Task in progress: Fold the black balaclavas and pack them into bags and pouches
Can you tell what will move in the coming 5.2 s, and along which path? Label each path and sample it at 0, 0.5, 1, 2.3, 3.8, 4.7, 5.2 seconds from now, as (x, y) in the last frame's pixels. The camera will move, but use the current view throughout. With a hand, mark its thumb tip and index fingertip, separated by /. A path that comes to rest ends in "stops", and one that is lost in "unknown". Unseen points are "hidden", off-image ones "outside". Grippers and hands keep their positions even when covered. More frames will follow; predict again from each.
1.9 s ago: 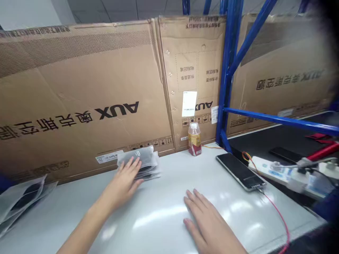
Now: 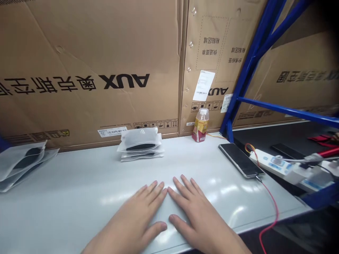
frosted zip pouch: (140, 139) (142, 139) (149, 209) (150, 214) (58, 214) stops
black balaclava with white logo: (141, 147) (143, 143) (150, 211) (167, 214) (170, 209) (176, 207) (184, 205)
left hand: (163, 220)/(170, 191) (117, 148)/(124, 145) (158, 242)/(161, 204) (155, 244)/(147, 199) (143, 236)/(144, 200) unknown
right hand: (173, 220)/(167, 189) (174, 219)/(169, 188) (173, 221)/(171, 223) (168, 219)/(175, 219) (174, 208)/(167, 195) (224, 221)/(214, 216) (222, 166)/(219, 156)

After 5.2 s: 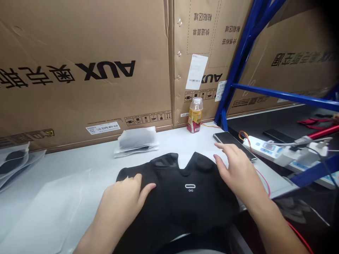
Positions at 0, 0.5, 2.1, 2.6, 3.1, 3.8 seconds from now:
black balaclava with white logo: (177, 196) (176, 200) (166, 228) stops
frosted zip pouch: (137, 140) (137, 140) (139, 197) (131, 220) (138, 217) (141, 211)
black balaclava: (137, 143) (137, 143) (140, 201) (130, 223) (137, 220) (152, 213)
left hand: (149, 182)/(142, 178) (168, 222)/(167, 178) (142, 232)/(153, 232) unknown
right hand: (215, 155)/(213, 146) (186, 202)/(185, 169) (161, 224)/(158, 226) (163, 198)/(162, 198) (164, 206)/(160, 206) (180, 191)/(177, 194)

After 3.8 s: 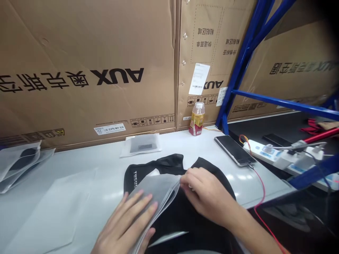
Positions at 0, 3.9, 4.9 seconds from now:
frosted zip pouch: (151, 201) (70, 202) (70, 202)
black balaclava: (162, 201) (179, 192) (181, 199)
left hand: (145, 227)/(156, 206) (144, 173)/(142, 178) unknown
right hand: (184, 187)/(182, 190) (218, 165)/(216, 169) (208, 188)/(199, 178)

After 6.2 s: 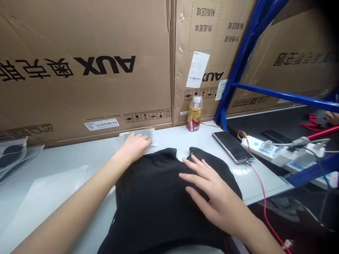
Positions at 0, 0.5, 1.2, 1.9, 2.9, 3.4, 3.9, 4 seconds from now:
frosted zip pouch: (138, 140) (140, 188) (137, 220) (131, 206) (138, 202) (90, 207) (37, 212) (37, 212)
thin black balaclava: hidden hidden (143, 209) (138, 201) (147, 201) (176, 179) (170, 171) (163, 184)
left hand: (151, 147)/(151, 139) (162, 208)/(177, 187) (158, 159)/(156, 170) (143, 150)/(141, 159) (142, 173)/(135, 150) unknown
right hand: (192, 188)/(180, 177) (167, 187)/(158, 183) (162, 176)/(175, 193) (161, 195)/(154, 193) (153, 190)/(155, 190) (187, 170)/(190, 172) (174, 183)/(166, 171) (175, 179)/(176, 159)

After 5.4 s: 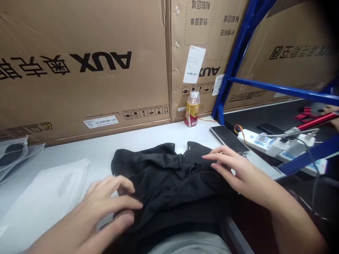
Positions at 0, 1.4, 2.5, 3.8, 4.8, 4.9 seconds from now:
left hand: (131, 201)/(139, 194) (166, 172)/(161, 151) (162, 204)/(157, 170) (149, 193)/(148, 168) stops
right hand: (214, 171)/(203, 163) (189, 170)/(189, 151) (186, 185)/(188, 160) (193, 151)/(192, 143) (191, 179)/(196, 172) (194, 175)/(194, 172)

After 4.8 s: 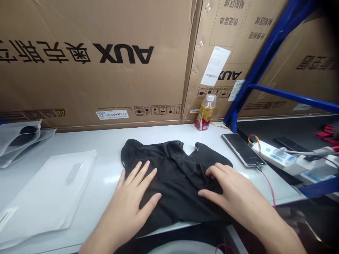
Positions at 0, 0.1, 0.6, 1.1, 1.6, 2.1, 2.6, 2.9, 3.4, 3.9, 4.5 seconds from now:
thin black balaclava: (175, 187) (175, 186) (169, 186) (168, 187) (174, 189) (175, 177) (180, 179) (177, 177) (180, 177) (169, 175) (174, 176)
left hand: (156, 195)/(158, 170) (156, 195)/(158, 170) (145, 161)/(148, 155) (136, 165)/(143, 166) (129, 243)/(145, 216) (131, 182)/(133, 174) (179, 199)/(181, 173) (158, 203)/(164, 175) (207, 204)/(196, 172) (161, 191)/(160, 164) (156, 190)/(160, 171)
right hand: (203, 186)/(208, 179) (207, 182)/(207, 178) (192, 155)/(189, 155) (187, 155)/(183, 158) (234, 225)/(222, 214) (217, 172)/(213, 168) (189, 187)/(179, 168) (200, 186)/(191, 166) (218, 174)/(224, 174) (181, 195)/(170, 179) (190, 170)/(196, 176)

